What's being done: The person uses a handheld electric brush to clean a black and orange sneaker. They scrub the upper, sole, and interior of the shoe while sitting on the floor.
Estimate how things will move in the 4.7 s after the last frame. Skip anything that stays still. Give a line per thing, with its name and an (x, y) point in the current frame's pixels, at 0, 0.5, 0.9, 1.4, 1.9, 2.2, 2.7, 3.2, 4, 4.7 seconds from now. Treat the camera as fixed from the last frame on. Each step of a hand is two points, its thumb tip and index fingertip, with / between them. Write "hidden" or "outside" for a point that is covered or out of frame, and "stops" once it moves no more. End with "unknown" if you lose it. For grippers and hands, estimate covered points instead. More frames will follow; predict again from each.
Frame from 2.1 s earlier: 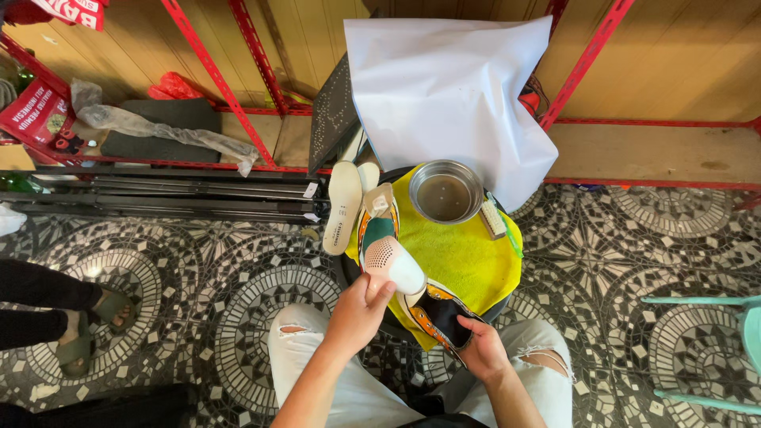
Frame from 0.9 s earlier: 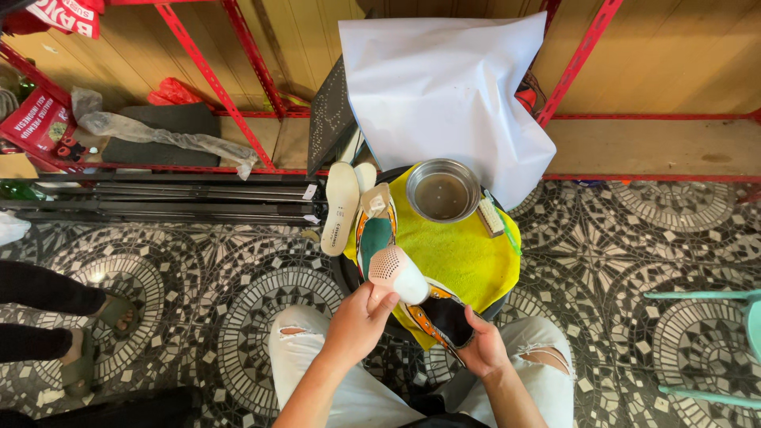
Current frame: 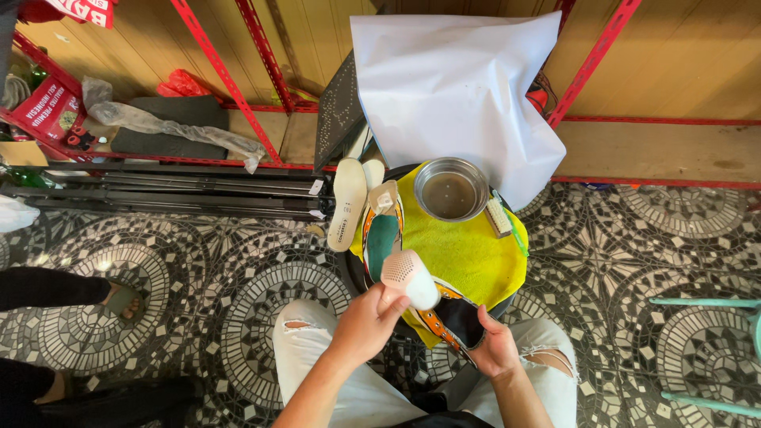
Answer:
pink and white hair dryer: (408, 278) (423, 287) (432, 295) (419, 281) (405, 275) (401, 272) (408, 277) (410, 276) (414, 274) (420, 280)
black and orange flame sneaker: (452, 320) (468, 330) (468, 336) (466, 316) (452, 314) stops
left hand: (406, 298)/(398, 297) (419, 311)/(410, 305) (427, 320)/(411, 314) (412, 303)/(405, 302) (399, 296)/(391, 307) (395, 293)/(386, 300) (406, 301)/(389, 300) (408, 300)/(395, 295) (412, 296)/(399, 293) (419, 303)/(402, 299)
right hand: (480, 306)/(454, 300) (504, 316)/(471, 311) (497, 324)/(463, 314) (499, 309)/(470, 297) (480, 306)/(452, 296) (481, 304)/(452, 296) (484, 307)/(454, 299) (483, 305)/(453, 298) stops

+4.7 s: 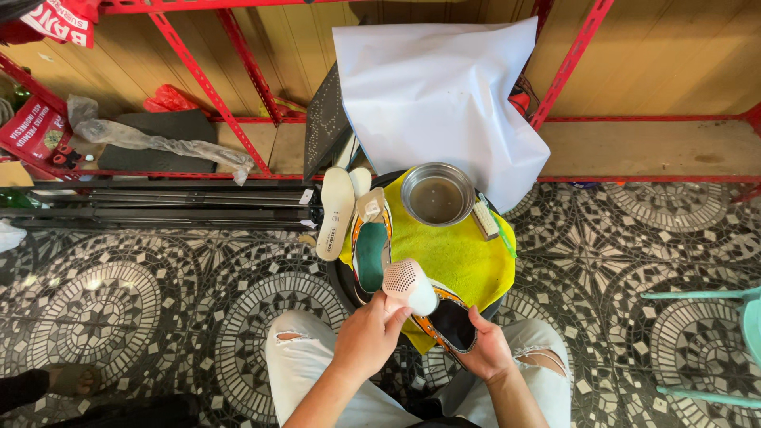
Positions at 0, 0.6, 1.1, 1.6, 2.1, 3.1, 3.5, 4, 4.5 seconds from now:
right hand: (471, 304)/(442, 300) (474, 309)/(447, 304) (475, 308)/(446, 301) (475, 308)/(446, 303) (474, 307)/(447, 302) (475, 309)/(446, 304) (475, 308)/(447, 302) (472, 304)/(445, 300) (483, 279)/(447, 289)

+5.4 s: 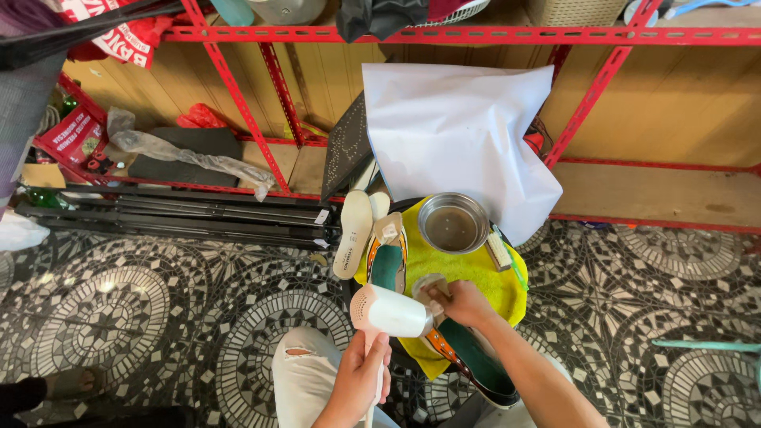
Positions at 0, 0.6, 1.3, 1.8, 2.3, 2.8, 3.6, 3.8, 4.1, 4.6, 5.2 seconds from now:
pink and white hair dryer: (388, 311) (410, 312) (446, 328) (443, 327) (443, 329) (436, 329) (432, 330) (424, 326) (429, 335) stops
black and orange flame sneaker: (466, 347) (457, 340) (461, 347) (459, 357) (456, 360) (451, 362) (442, 370) stops
left hand: (385, 334)/(386, 347) (406, 333)/(402, 349) (447, 357)/(434, 358) (435, 347)/(438, 361) (441, 358)/(431, 357) (434, 357)/(422, 360) (431, 356)/(420, 359) (426, 352)/(415, 357) (425, 354)/(422, 365) (421, 360)/(416, 373) (423, 358)/(415, 366)
right hand: (429, 290)/(455, 307) (479, 276)/(486, 300) (485, 343)/(482, 351) (498, 361)/(478, 360) (496, 362)/(472, 358) (462, 354)/(466, 344) (468, 351)/(465, 358) (471, 353)/(465, 354) (475, 355)/(463, 352) (475, 366)/(473, 361) (473, 362)/(470, 360)

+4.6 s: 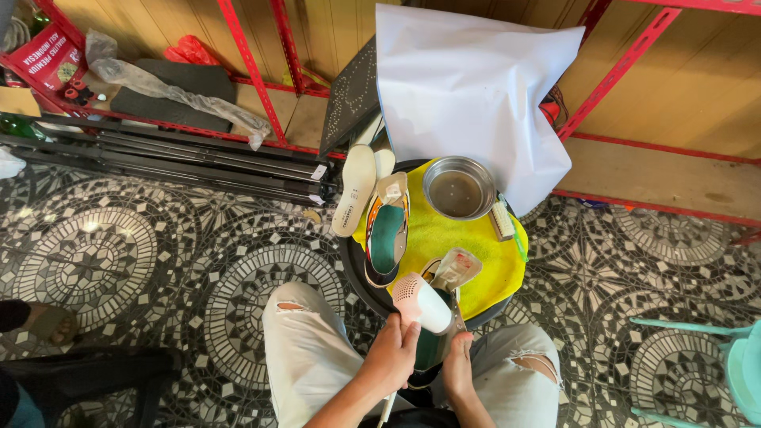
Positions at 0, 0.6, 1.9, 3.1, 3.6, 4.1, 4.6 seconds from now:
pink and white hair dryer: (420, 302) (421, 298) (434, 311) (440, 324) (441, 330) stops
left hand: (417, 323)/(410, 335) (419, 321)/(409, 328) (419, 339)/(413, 326) (395, 316)/(419, 311) (396, 314)/(425, 312) stops
right hand: (467, 332)/(464, 327) (465, 328)/(461, 325) (459, 331)/(441, 320) (465, 329)/(451, 319) stops

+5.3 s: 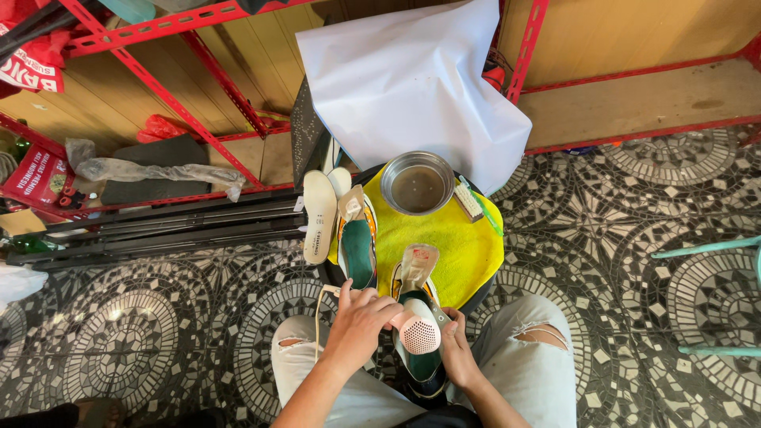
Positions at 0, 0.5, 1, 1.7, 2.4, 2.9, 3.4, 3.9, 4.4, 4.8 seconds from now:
pink and white hair dryer: (419, 329) (417, 330) (418, 330) (417, 327) (417, 322) (417, 335) (417, 337) (415, 321) (413, 311) (413, 309)
left hand: (376, 318)/(400, 310) (372, 318)/(400, 313) (371, 319)/(401, 315) (371, 319)/(400, 310) (369, 319)/(396, 304) (373, 332)/(398, 320) (373, 332)/(396, 320) (370, 322)/(392, 306) (372, 314)/(390, 298) (377, 313)/(392, 295)
right hand: (454, 319)/(442, 314) (454, 318)/(443, 314) (454, 318)/(444, 314) (454, 319)/(444, 314) (440, 313)/(434, 321) (412, 273)/(416, 276) (410, 263)/(421, 273) (427, 252)/(425, 255) (493, 324)/(469, 323) (460, 331)/(426, 352)

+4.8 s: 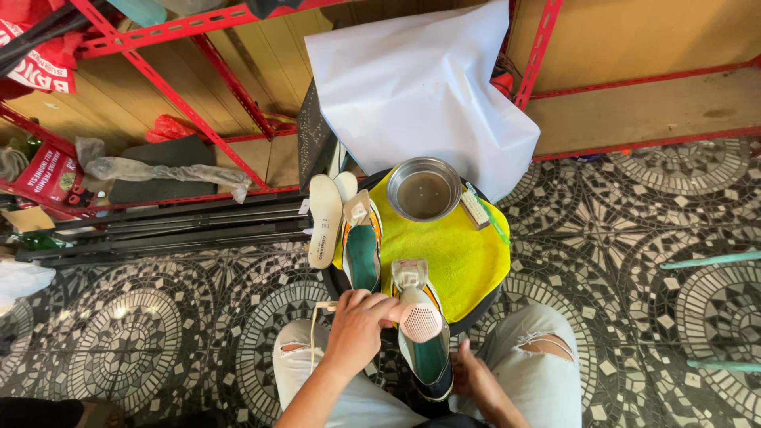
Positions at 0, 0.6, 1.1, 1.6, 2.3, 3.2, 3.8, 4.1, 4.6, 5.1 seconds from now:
pink and white hair dryer: (419, 316) (420, 320) (422, 319) (424, 320) (425, 351) (422, 355) (425, 370) (392, 313) (399, 321) (407, 334)
black and orange flame sneaker: (423, 336) (424, 337) (425, 337) (425, 337) (437, 346) (437, 352) (444, 343) stops
left hand: (382, 320)/(397, 302) (386, 321)/(399, 312) (393, 322)/(403, 307) (393, 322)/(405, 310) (381, 351)/(404, 338) (380, 356)/(402, 340) (386, 379)/(403, 353) (370, 340)/(371, 322) (373, 346)/(373, 330) (380, 353)/(381, 344)
right hand: (466, 340)/(431, 360) (461, 338)/(411, 363) (451, 341)/(411, 363) (450, 338)/(411, 363) (472, 357)/(435, 367) (473, 364)/(447, 368) (483, 358)/(462, 360) (484, 358)/(462, 367) stops

